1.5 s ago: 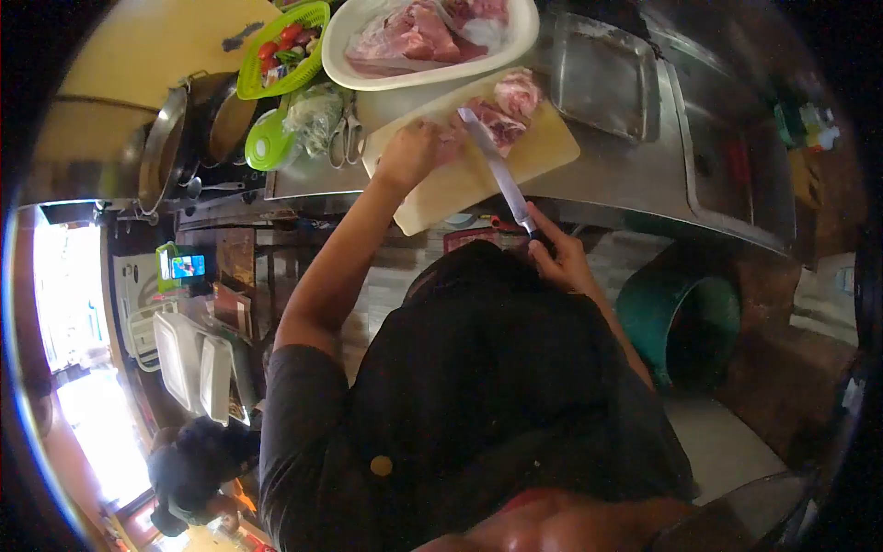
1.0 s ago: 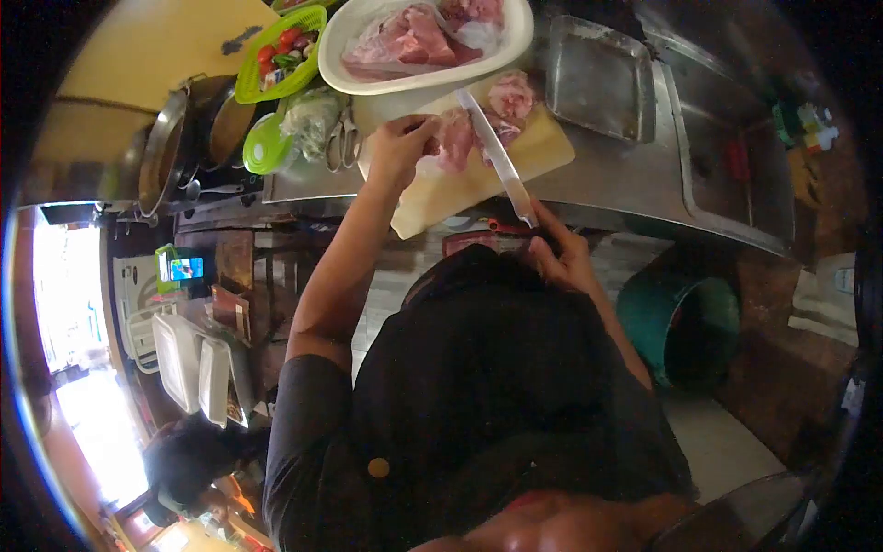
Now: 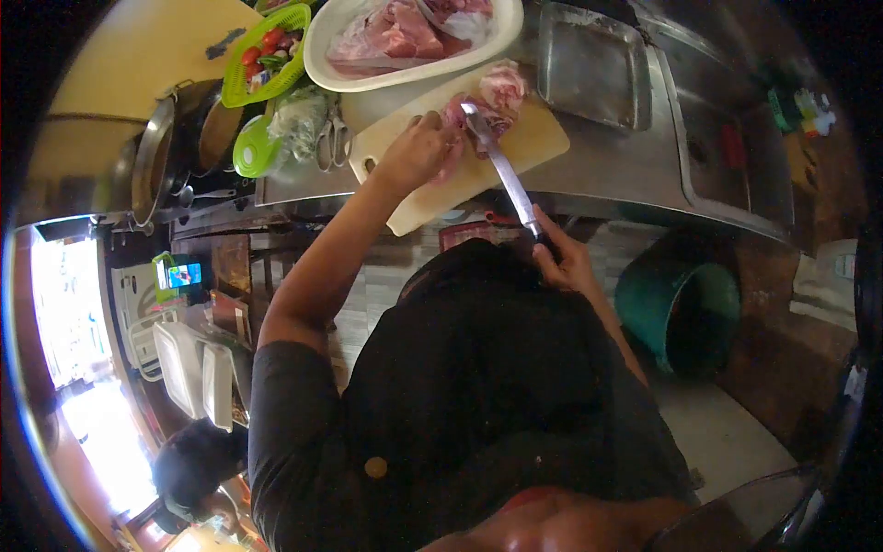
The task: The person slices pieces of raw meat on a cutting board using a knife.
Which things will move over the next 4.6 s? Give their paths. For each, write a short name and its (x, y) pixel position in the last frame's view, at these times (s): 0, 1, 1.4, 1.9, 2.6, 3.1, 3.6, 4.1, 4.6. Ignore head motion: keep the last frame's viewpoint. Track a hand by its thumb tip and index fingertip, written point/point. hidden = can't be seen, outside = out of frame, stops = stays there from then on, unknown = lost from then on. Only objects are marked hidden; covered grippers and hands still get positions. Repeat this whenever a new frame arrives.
long kitchen knife with black handle: (506, 175) (473, 177) (468, 173) (455, 176) (476, 171) (479, 179) (476, 188) (436, 160) (474, 169)
pink chunk of raw meat: (453, 141) (433, 139) (427, 137) (435, 137) (435, 135) (442, 133) (437, 138) (434, 135) (428, 149)
left hand: (447, 151)/(454, 135) (425, 118)/(416, 120) (421, 113)/(414, 129) (429, 126)/(426, 134) (423, 136)/(415, 128) (431, 140)/(425, 132) (423, 144)/(418, 139) (420, 158)/(418, 157) (409, 150)/(410, 144)
right hand: (540, 245)/(539, 207) (507, 245)/(500, 203) (500, 247)/(495, 204) (484, 246)/(481, 204) (508, 243)/(506, 203) (519, 243)/(512, 205) (524, 249)/(513, 211) (467, 200)/(454, 166) (517, 230)/(507, 191)

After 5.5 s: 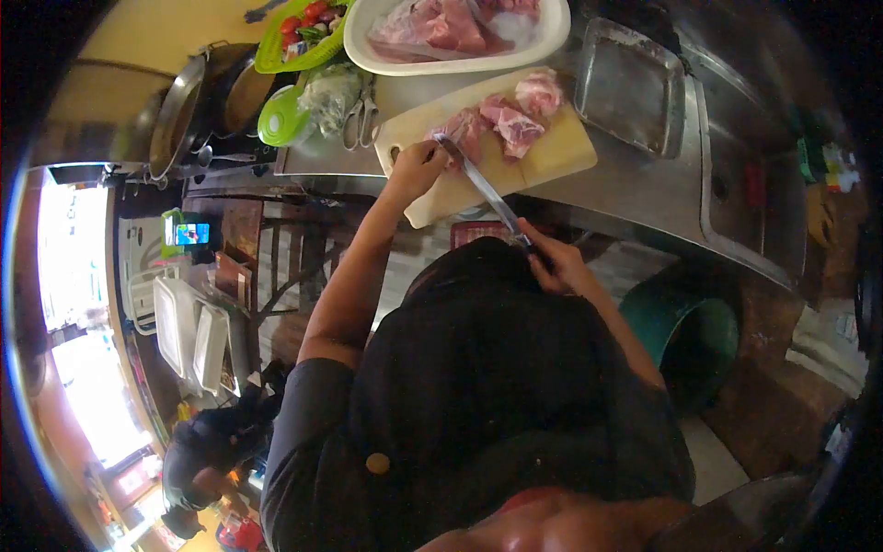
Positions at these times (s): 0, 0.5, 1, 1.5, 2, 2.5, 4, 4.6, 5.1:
long kitchen knife with black handle: (490, 195) (450, 149) (492, 188) (483, 197) (455, 158) (477, 195) (469, 203) (456, 163) (613, 181)
left hand: (443, 150)/(440, 160) (439, 164)/(433, 164) (440, 158)/(433, 163) (445, 167)/(439, 172) (420, 165)/(415, 163) (430, 163)/(428, 167) (427, 178)/(422, 180) (393, 169)/(395, 163) (540, 102)/(537, 82)
right hand: (535, 256)/(523, 221) (486, 197)/(475, 162) (530, 253)/(524, 211) (530, 261)/(518, 223) (486, 202)/(476, 170) (522, 263)/(511, 221) (516, 261)/(499, 224) (494, 218)/(484, 183) (613, 260)/(625, 225)

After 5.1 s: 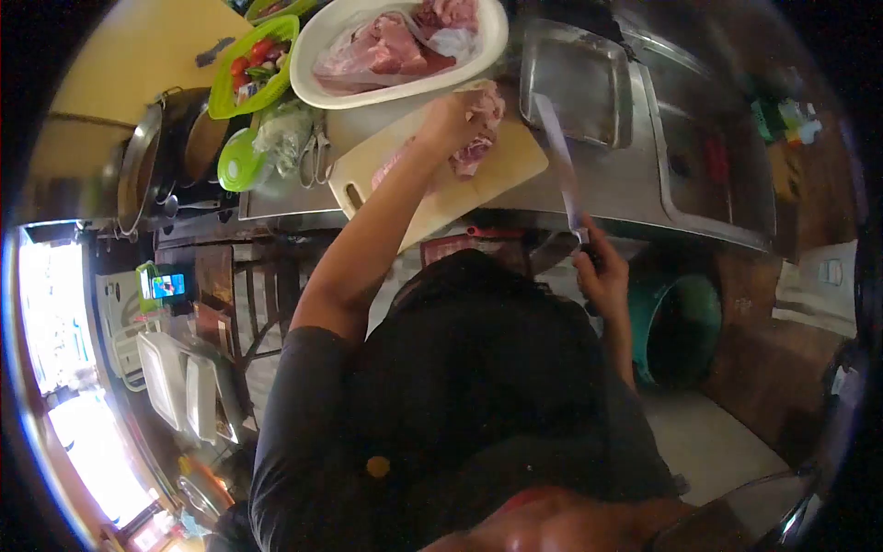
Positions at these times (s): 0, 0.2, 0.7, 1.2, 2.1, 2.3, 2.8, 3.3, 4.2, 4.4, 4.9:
long kitchen knife with black handle: (567, 181) (583, 181) (541, 169) (509, 176) (499, 173) (490, 188) (483, 190) (488, 191) (441, 206) (411, 170) (452, 194)
pink chunk of raw meat: (397, 168) (397, 168) (414, 167) (409, 167) (388, 182) (395, 174) (408, 166) (421, 158) (406, 181) (407, 186) (402, 175)
left hand: (486, 114)/(481, 95) (475, 123)/(467, 106) (408, 164)/(403, 146) (400, 161)/(392, 157) (411, 222)/(415, 211) (381, 187)/(370, 171) (401, 170)/(400, 150) (421, 169)/(416, 158) (400, 184)/(399, 182) (403, 186)/(402, 180) (390, 166)/(394, 165)
right hand: (579, 257)/(585, 222) (594, 260)/(603, 224) (571, 245)/(572, 207) (548, 254)/(545, 217) (533, 248)/(532, 209) (523, 259)/(519, 219) (518, 262)/(516, 223) (523, 265)/(521, 226) (493, 262)/(476, 224) (450, 217)/(437, 184) (502, 252)/(487, 214)

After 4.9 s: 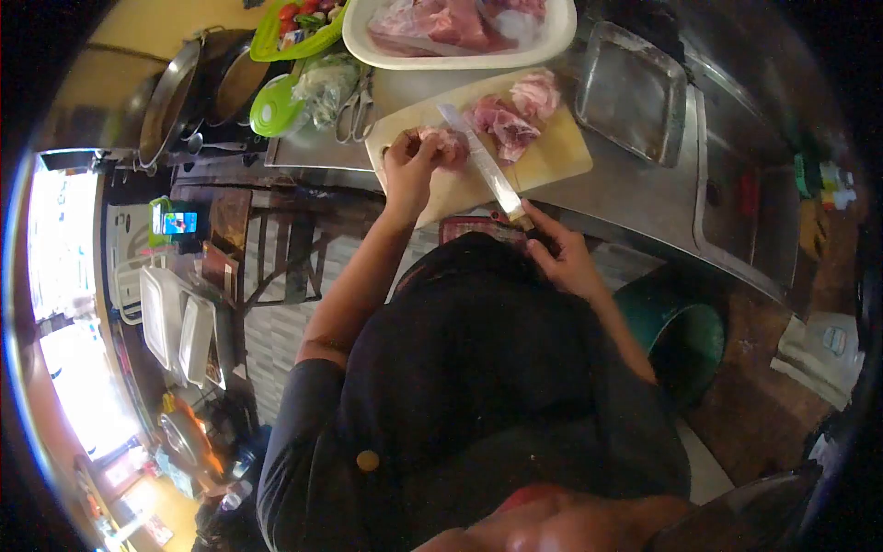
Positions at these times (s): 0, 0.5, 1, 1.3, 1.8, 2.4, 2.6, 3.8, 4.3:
long kitchen knife with black handle: (494, 177) (480, 185) (490, 161) (489, 182) (490, 191) (496, 188) (493, 189) (473, 184) (423, 150)
pink chunk of raw meat: (446, 148) (454, 153) (445, 147) (444, 151) (451, 156) (465, 139) (466, 134) (452, 135) (440, 140)
left hand: (435, 136)/(439, 136) (444, 144)/(438, 142) (409, 136)/(418, 128) (434, 158)/(429, 152) (444, 158)/(441, 156) (451, 131)/(460, 145) (452, 141)/(446, 148) (426, 160)/(424, 154) (417, 151)/(424, 146)
right hand: (533, 245)/(526, 204) (509, 244)/(505, 205) (513, 208)/(510, 172) (527, 257)/(524, 216) (532, 263)/(528, 223) (532, 266)/(530, 226) (526, 263)/(524, 226) (518, 251)/(509, 212) (460, 202)/(451, 171)

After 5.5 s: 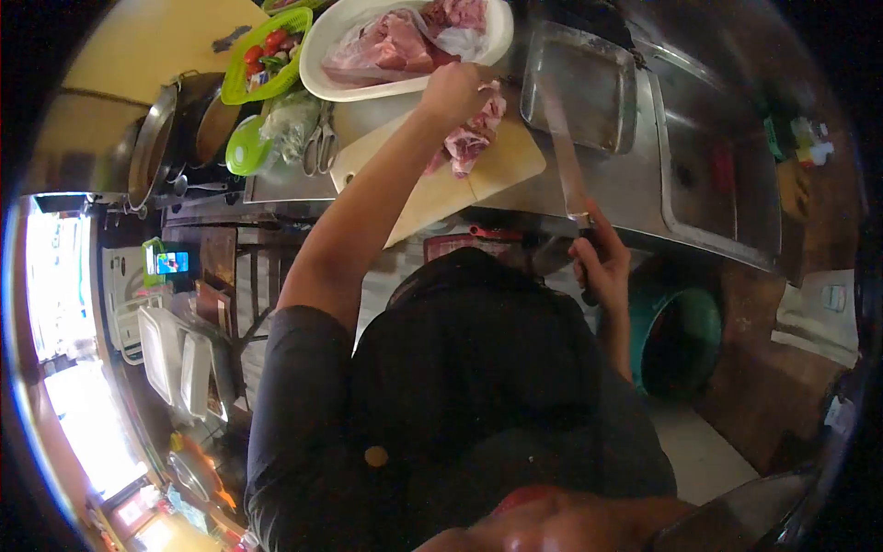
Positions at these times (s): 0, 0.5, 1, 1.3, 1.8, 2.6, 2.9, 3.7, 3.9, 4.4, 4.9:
long kitchen knife with black handle: (568, 168) (560, 172) (461, 190) (475, 179) (472, 179) (469, 175) (463, 186) (454, 180) (457, 170) (465, 168) (470, 172)
pink chunk of raw meat: (437, 156) (437, 156) (400, 162) (412, 157) (413, 158) (409, 160) (405, 166) (424, 165) (418, 173) (420, 168) (439, 156)
left hand: (482, 88)/(494, 75) (434, 108)/(437, 92) (396, 154)/(390, 147) (415, 146)/(416, 136) (393, 137)/(391, 125) (424, 198)/(426, 184) (407, 214)/(402, 194) (425, 182)/(411, 160) (413, 193)/(407, 175) (416, 178)/(409, 168) (427, 158)/(420, 158)
right hand: (580, 242)/(590, 205) (571, 247)/(580, 210) (504, 254)/(499, 217) (510, 249)/(508, 212) (504, 252)/(503, 217) (508, 247)/(503, 208) (508, 254)/(500, 213) (508, 235)/(491, 201) (510, 222)/(491, 187) (520, 229)/(505, 191) (527, 232)/(514, 194)

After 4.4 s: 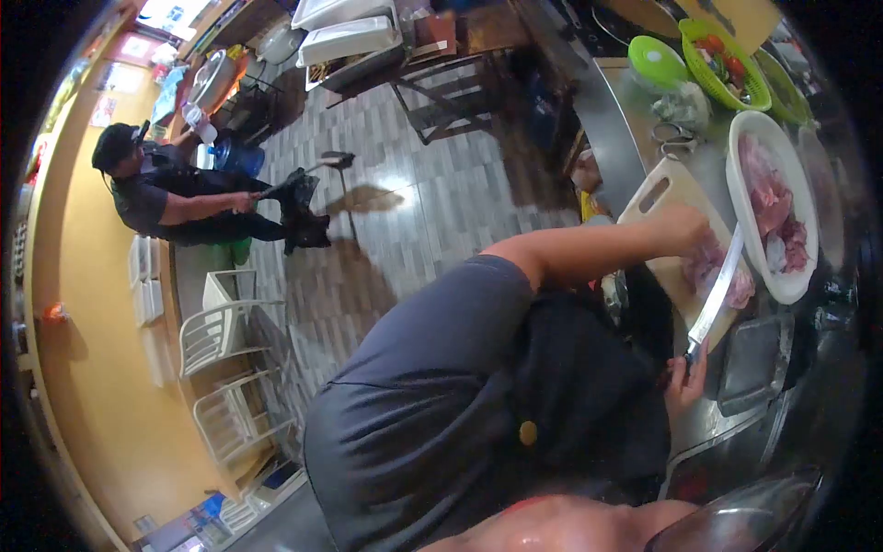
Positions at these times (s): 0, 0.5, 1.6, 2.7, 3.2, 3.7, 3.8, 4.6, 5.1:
long kitchen knife with black handle: (715, 302) (711, 306) (723, 291) (715, 299) (709, 329) (698, 316) (696, 309) (679, 257) (696, 296)
left hand: (695, 257)/(698, 247) (702, 256)/(698, 248) (695, 264)/(705, 257) (689, 257)/(684, 238) (694, 259)/(710, 267) (690, 245)/(697, 240) (692, 245)/(695, 238) (669, 247)/(672, 243) (675, 225)/(673, 221)
right hand: (680, 360)/(702, 338) (678, 366)/(700, 345) (692, 351)/(712, 331) (682, 353)/(697, 336) (666, 380)/(692, 366) (660, 373)/(685, 354) (662, 370)/(685, 349) (661, 307)/(678, 280) (676, 344)/(690, 323)

